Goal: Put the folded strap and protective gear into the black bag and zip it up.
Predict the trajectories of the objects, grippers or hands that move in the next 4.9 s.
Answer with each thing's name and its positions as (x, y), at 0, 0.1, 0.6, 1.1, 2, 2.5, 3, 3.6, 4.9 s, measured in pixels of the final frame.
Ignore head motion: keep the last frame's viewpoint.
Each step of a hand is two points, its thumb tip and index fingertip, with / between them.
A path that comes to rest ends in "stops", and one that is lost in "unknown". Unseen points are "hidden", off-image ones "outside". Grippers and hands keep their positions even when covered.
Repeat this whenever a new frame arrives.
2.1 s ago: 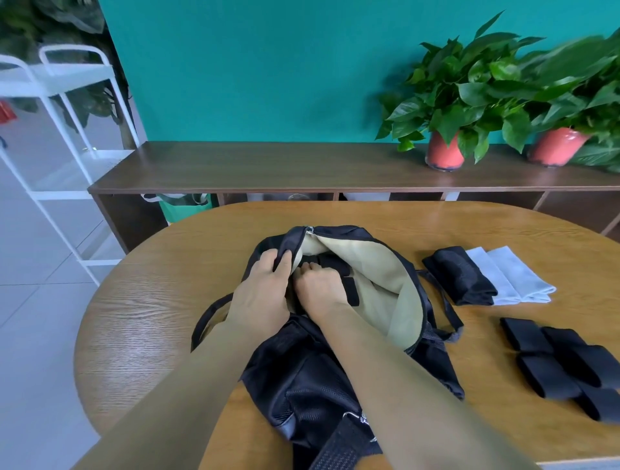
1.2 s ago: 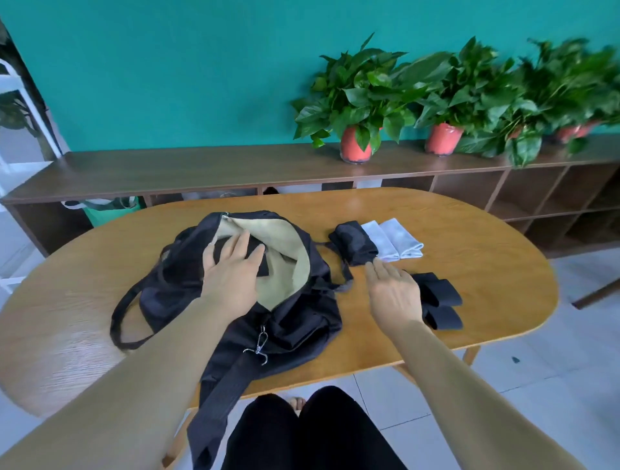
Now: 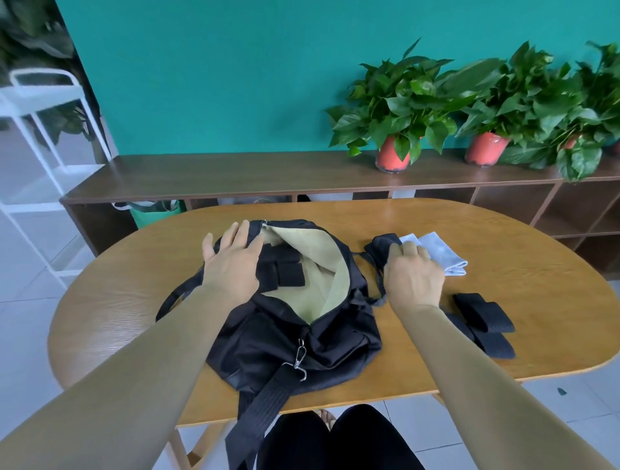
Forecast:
black bag with beige lining: (294, 308) (294, 308) (275, 299) (271, 299) (287, 307) (287, 307) (287, 307) (280, 306) (288, 306)
folded black strap: (363, 246) (355, 236) (279, 260) (284, 263) hidden hidden hidden hidden hidden
folded black strap: (459, 328) (459, 328) (459, 328) (459, 328) (459, 328) (433, 325) (359, 300) (276, 271) hidden
left hand: (244, 266)/(260, 230) (242, 267)/(258, 230) (236, 259)/(249, 226) (231, 259)/(243, 225) (278, 277)/(287, 242) (297, 283)/(310, 249) (246, 269)/(253, 254) (241, 283)/(236, 255) (284, 286)/(279, 246)
right hand: (407, 287)/(402, 275) (375, 267)/(367, 257) (302, 278)/(292, 268) (302, 280)/(293, 271) (377, 288)/(365, 278) (439, 349)/(430, 336) (416, 301)/(403, 296) (282, 302)/(270, 294) (352, 297)/(339, 280)

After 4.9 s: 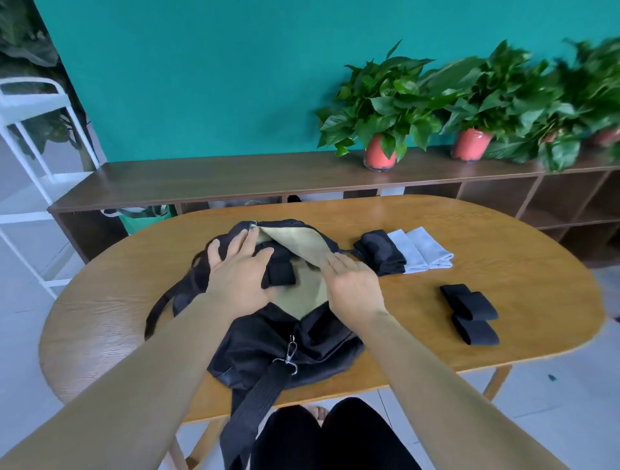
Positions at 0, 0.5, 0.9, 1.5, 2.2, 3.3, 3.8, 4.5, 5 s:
folded black strap: (476, 305) (482, 305) (479, 309) (379, 244) (289, 265) hidden hidden hidden hidden
folded black strap: (476, 331) (476, 331) (476, 331) (476, 331) (476, 331) (476, 331) (474, 327) (419, 324) (317, 247)
left hand: (278, 285)/(271, 246) (354, 290)/(352, 250) (354, 290)/(353, 251) (270, 271)/(262, 232) (240, 274)/(236, 240) (296, 280)/(296, 244) (355, 291)/(353, 253) (321, 287)/(320, 253) (238, 267)/(246, 242)
right hand: (345, 293)/(331, 277) (476, 322)/(473, 304) (481, 317)/(471, 313) (391, 280)/(377, 252) (298, 296)/(287, 285) (363, 293)/(350, 282) (459, 344)/(466, 325) (433, 339)/(420, 332) (340, 272)/(327, 261)

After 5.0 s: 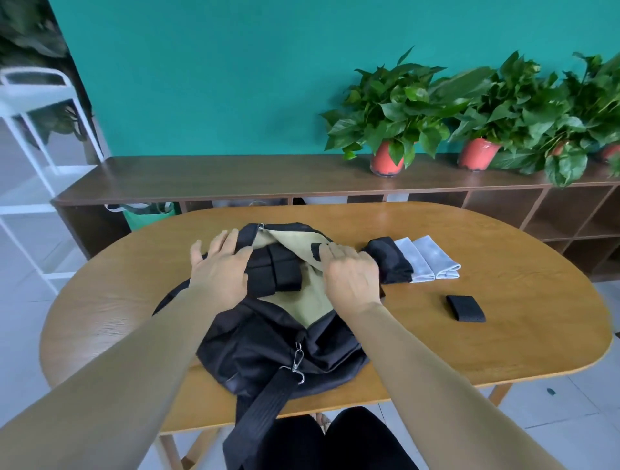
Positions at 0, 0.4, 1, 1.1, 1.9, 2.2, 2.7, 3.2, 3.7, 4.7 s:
folded black strap: (323, 253) (270, 252) (263, 266) (263, 264) hidden hidden hidden hidden hidden hidden
folded black strap: (465, 308) (465, 308) (465, 308) (465, 308) (465, 308) (465, 308) (459, 315) (436, 306) (306, 262) (282, 260)
left hand: (242, 270)/(250, 245) (229, 265)/(227, 232) (228, 270)/(227, 234) (230, 266)/(230, 234) (321, 274)/(327, 247) (356, 274)/(362, 246) (355, 279)/(361, 251) (301, 276)/(306, 247) (243, 274)/(249, 239) (244, 275)/(247, 240)
right hand: (344, 278)/(332, 267) (281, 271)/(272, 271) (261, 278)/(256, 260) (261, 274)/(256, 253) (421, 324)/(410, 300) (468, 322)/(463, 287) (468, 329)/(452, 316) (451, 354)/(440, 333) (313, 274)/(302, 265) (285, 263)/(276, 242)

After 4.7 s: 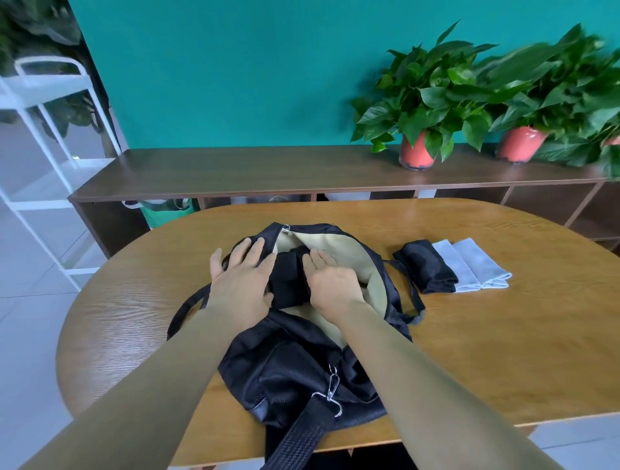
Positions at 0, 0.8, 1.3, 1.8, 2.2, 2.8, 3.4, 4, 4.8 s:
left hand: (272, 286)/(274, 246) (268, 291)/(282, 284) (264, 296)/(287, 280) (285, 337)/(310, 323) (289, 346)/(300, 351) (273, 366)/(295, 355) (348, 327)/(362, 313) (421, 257)/(433, 250) (408, 249)/(421, 238)
right hand: (316, 272)/(306, 247) (332, 287)/(316, 267) (372, 303)/(359, 293) (344, 343)/(347, 347) (339, 345)/(346, 352) (343, 349)/(341, 334) (373, 334)/(361, 307) (459, 309)/(453, 286) (457, 278)/(447, 268)

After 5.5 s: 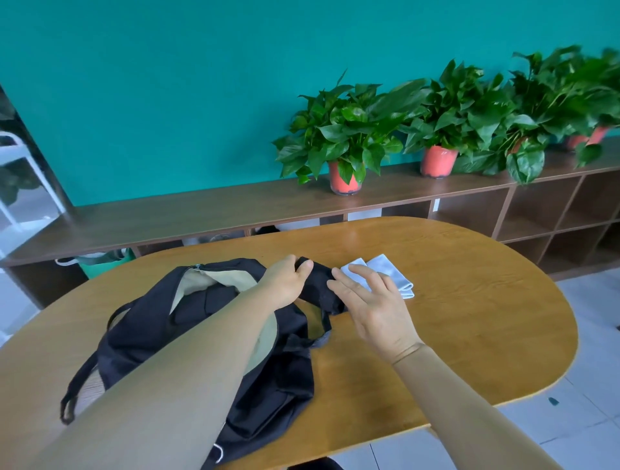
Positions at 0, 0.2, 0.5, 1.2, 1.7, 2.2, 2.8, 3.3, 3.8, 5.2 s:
folded black protective sleeve: (321, 285) (305, 283) (276, 279) (218, 332) (216, 351) (218, 352) (219, 352) hidden hidden (214, 349)
folded black protective sleeve: hidden hidden hidden (327, 291) (327, 291) (327, 291) (327, 291) (327, 291) (327, 291) (357, 332)
left hand: (309, 258)/(298, 261) (294, 262)/(283, 250) (252, 263)/(251, 269) (178, 328)/(179, 302) (183, 348)/(183, 332) (188, 346)/(190, 348) (176, 371)/(205, 354) (232, 321)/(267, 305) (287, 283)/(312, 272) (333, 325)/(334, 318)
right hand: (358, 294)/(334, 280) (349, 294)/(325, 279) (309, 286)/(315, 260) (243, 314)/(248, 301) (241, 330)/(250, 317) (239, 328)/(250, 324) (235, 355)/(236, 359) (324, 330)/(317, 333) (351, 299)/(349, 307) (371, 331)/(380, 330)

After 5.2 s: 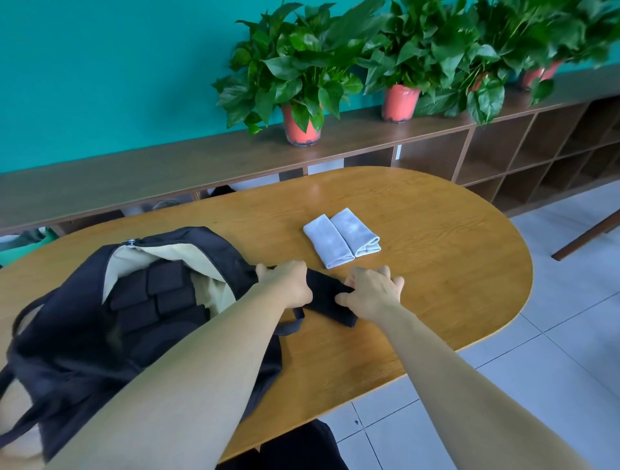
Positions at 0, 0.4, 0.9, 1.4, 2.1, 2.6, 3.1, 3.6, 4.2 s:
black bag with beige lining: (140, 339) (140, 339) (140, 339) (140, 339) (146, 356) (132, 368) (146, 358) stops
folded black protective sleeve: (325, 295) (317, 297) (216, 313) (149, 344) (142, 360) (147, 364) (154, 361) (154, 361) (159, 360)
left hand: (299, 289)/(299, 282) (319, 293)/(309, 262) (202, 311)/(194, 302) (125, 325)/(122, 330) (128, 400)/(122, 383) (96, 428)/(90, 425) (142, 379)/(143, 372) (145, 387)/(136, 392) (154, 384)/(161, 357)
right hand: (339, 291)/(348, 289) (326, 296)/(333, 287) (232, 296)/(223, 288) (169, 319)/(157, 310) (161, 351)/(138, 353) (171, 369)/(149, 375) (167, 366)/(171, 351) (175, 372)/(168, 368) (168, 376)/(170, 360)

